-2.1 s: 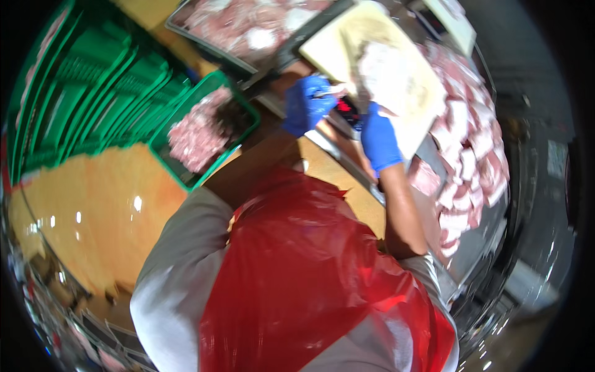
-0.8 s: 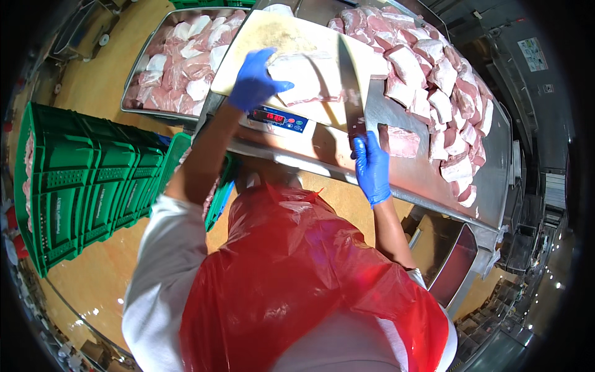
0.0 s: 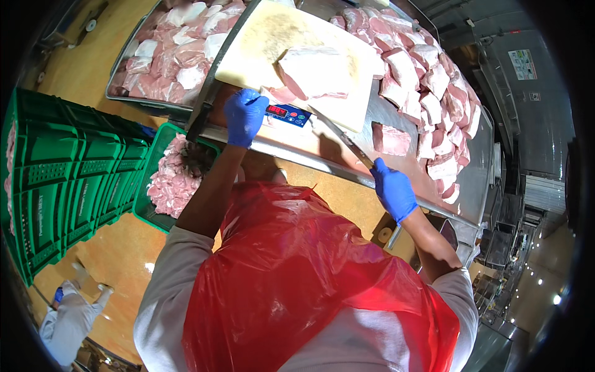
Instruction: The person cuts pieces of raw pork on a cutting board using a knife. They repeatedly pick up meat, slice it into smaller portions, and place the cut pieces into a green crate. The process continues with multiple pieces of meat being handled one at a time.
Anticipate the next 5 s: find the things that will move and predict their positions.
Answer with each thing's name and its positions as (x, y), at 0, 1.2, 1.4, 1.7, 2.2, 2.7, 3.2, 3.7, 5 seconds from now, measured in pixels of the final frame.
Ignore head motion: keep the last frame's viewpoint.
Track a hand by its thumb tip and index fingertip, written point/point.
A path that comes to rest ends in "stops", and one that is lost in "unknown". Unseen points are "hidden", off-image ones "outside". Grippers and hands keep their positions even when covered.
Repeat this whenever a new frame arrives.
large black-handled knife: (353, 149) (302, 81) (329, 156) (336, 108) (313, 123) (372, 138) (381, 140) (309, 99) (343, 121)
thin pork slice: hidden hidden hidden (285, 66) (273, 78) hidden hidden hidden hidden
left hand: (262, 99)/(259, 103) (227, 144)/(228, 140) (252, 107)/(253, 102) (294, 71)/(279, 61) (268, 73)/(254, 66) (225, 122)/(221, 105) (302, 80)/(334, 88) (273, 91)/(270, 83) (295, 131)/(290, 122)
right hand: (377, 174)/(379, 170) (303, 103)/(312, 100) (340, 185)/(345, 177) (338, 144)/(346, 138) (326, 153)/(329, 142) (363, 165)/(366, 164) (373, 164)/(375, 166) (321, 134)/(326, 129) (351, 148)/(356, 144)

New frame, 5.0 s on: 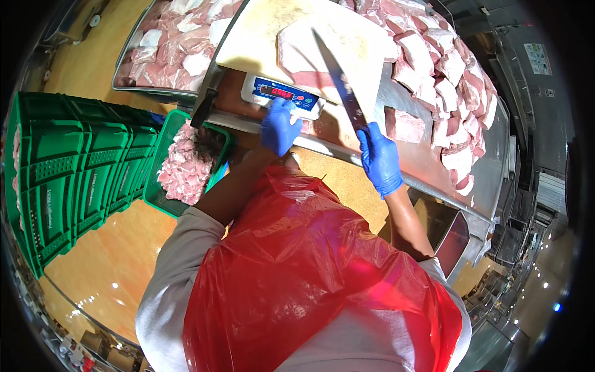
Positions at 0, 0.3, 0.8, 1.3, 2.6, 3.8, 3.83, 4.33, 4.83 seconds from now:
large black-handled knife: (351, 104) (348, 99) (381, 101) (400, 83) (362, 113) (316, 92) (327, 101) (392, 82) (351, 61)
fat-capped pork chunk: (309, 56) (309, 56) (309, 56) (308, 52) (309, 50) (315, 51) (315, 51) (315, 51) (320, 68)
thin pork slice: hidden hidden hidden hidden (292, 57) (264, 81) (259, 87) hidden hidden
left hand: (302, 116)/(296, 106) (309, 133)/(304, 128) (225, 157)/(219, 157) (332, 68)/(319, 32) (315, 75)/(302, 69) (258, 83)/(255, 79) (249, 91)/(247, 85) (218, 52)/(222, 42) (314, 59)/(319, 45)
right hand: (359, 133)/(364, 129) (356, 129)/(360, 125) (383, 130)/(385, 121) (397, 109)/(398, 107) (372, 141)/(376, 140) (334, 118)/(335, 108) (345, 129)/(346, 118) (377, 98)/(373, 98) (349, 64)/(342, 60)

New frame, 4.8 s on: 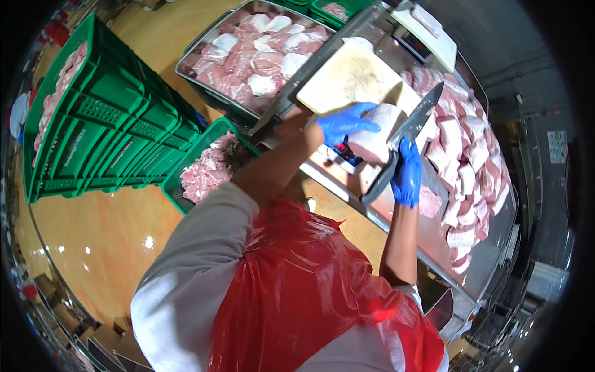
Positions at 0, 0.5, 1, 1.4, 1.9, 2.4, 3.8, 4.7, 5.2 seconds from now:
large black-handled knife: (404, 136) (420, 172) (420, 278) (389, 301) (429, 244) (425, 211) (338, 87) (410, 173) (422, 203)
fat-capped pork chunk: (377, 133) (240, 69) hidden hidden hidden hidden hidden hidden hidden
rectangular fat-capped pork chunk: (429, 202) (429, 202) (433, 200) (427, 192) (416, 159) (367, 107) (367, 107) (367, 107) (375, 119)
left hand: (377, 125)/(381, 113) (225, 62)/(227, 62) (420, 209)/(436, 189) (416, 195)/(431, 178) (407, 171)/(412, 159) (314, 101)/(313, 97) (336, 107)/(327, 103) (302, 109)/(304, 79) (367, 107)/(392, 117)
right hand: (403, 138)/(398, 132) (417, 182)/(414, 167) (416, 279)/(414, 273) (384, 301)/(381, 296) (424, 248)/(420, 242) (417, 218)/(413, 216) (342, 120)/(349, 114) (399, 197)/(404, 195) (409, 222)/(410, 222)

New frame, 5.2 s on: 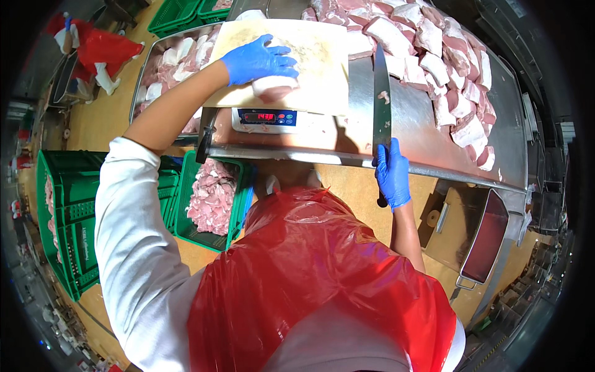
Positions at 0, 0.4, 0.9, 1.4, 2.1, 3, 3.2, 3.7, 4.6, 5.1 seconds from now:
large black-handled knife: (382, 121) (312, 104) (309, 100) (300, 80) (384, 95) (249, 65) (288, 101) (385, 89) (410, 234) (425, 184)
rectangular fat-capped pork chunk: (274, 74) (277, 68) (277, 68) (277, 68) (277, 68) (218, 121) (240, 174) (139, 111) hidden hidden
long fat-capped pork chunk: (389, 37) (389, 37) (389, 37) (389, 37) (389, 37) (389, 37) (389, 37) (389, 37) (384, 38) (373, 24)
small pork trimming: hidden hidden hidden (276, 90) (184, 189) hidden hidden hidden hidden hidden
left hand: (266, 69)/(295, 61) (260, 88)/(257, 80) (258, 97)/(254, 100) (272, 99)/(271, 89) (190, 185)/(185, 178) (199, 109)/(196, 99) (213, 148)/(220, 141) (105, 106)/(106, 106) (380, 42)/(394, 33) (360, 26)/(388, 18)
right hand: (379, 148)/(383, 148) (325, 127)/(330, 123) (337, 115)/(331, 105) (321, 99)/(323, 90) (392, 114)/(395, 110) (251, 77)/(248, 71) (283, 102)/(279, 95) (384, 110)/(376, 104) (404, 237)/(400, 235) (420, 192)/(415, 189)

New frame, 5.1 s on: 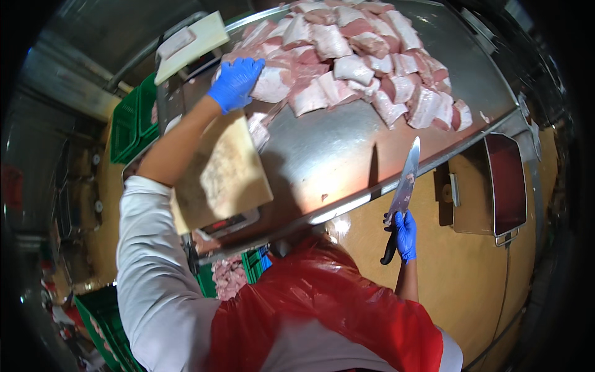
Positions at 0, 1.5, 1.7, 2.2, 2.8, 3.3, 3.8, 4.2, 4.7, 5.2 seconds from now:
large black-handled knife: (401, 200) (258, 221) (284, 233) (193, 208) (196, 221) (237, 241) (267, 209) (296, 195) (254, 203) (252, 201)
long fat-capped pork chunk: (258, 82) (206, 194) (206, 194) (206, 194) (206, 194) (206, 194) (206, 194) (211, 188) (199, 189) (199, 189)
thin pork slice: hidden (203, 218) (197, 225) (197, 222) (188, 219) (177, 231) hidden hidden hidden hidden
left hand: (248, 94)/(264, 66) (209, 222)/(195, 222) (193, 224)/(180, 222) (200, 224)/(187, 220) (189, 227)/(181, 220) (181, 236)/(181, 231) (181, 250)/(163, 239) (211, 196)/(224, 160) (211, 209)/(205, 205) (215, 212)/(212, 216)
right hand: (398, 212)/(393, 209) (277, 232)/(277, 222) (307, 248)/(305, 239) (210, 225)/(213, 216) (219, 244)/(215, 233) (257, 259)/(257, 251) (278, 236)/(282, 230) (306, 226)/(311, 220) (275, 217)/(276, 211) (279, 204)/(270, 195)

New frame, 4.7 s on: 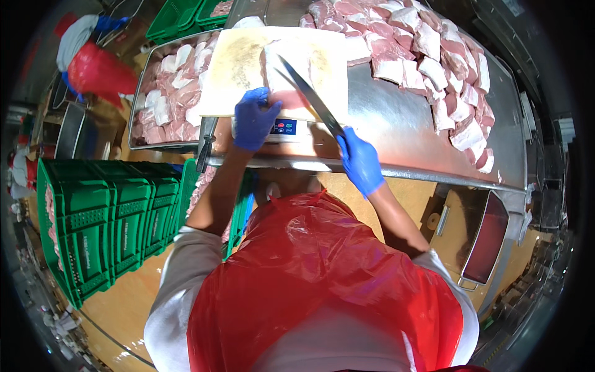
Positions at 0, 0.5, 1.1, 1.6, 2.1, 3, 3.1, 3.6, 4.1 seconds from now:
large black-handled knife: (327, 117) (321, 115) (291, 90) (384, 120) (379, 88) (288, 85) (324, 106) (351, 97) (295, 96)
small pork trimming: hidden hidden (292, 110) (215, 165) hidden hidden hidden hidden hidden
small pork trimming: hidden hidden hidden hidden hidden hidden hidden (285, 95) (290, 115)
left hand: (275, 102)/(272, 95) (273, 108)/(269, 111) (287, 120)/(286, 109) (215, 172)/(211, 166) (309, 76)/(291, 45) (249, 147)/(249, 134) (243, 145)/(242, 133) (307, 109)/(309, 102) (292, 133)/(290, 124)
right hand: (341, 139)/(344, 135) (348, 130)/(342, 119) (320, 108)/(318, 99) (402, 134)/(402, 128) (374, 109)/(372, 109) (313, 103)/(315, 96) (347, 121)/(347, 114) (370, 122)/(375, 118) (320, 106)/(315, 97)

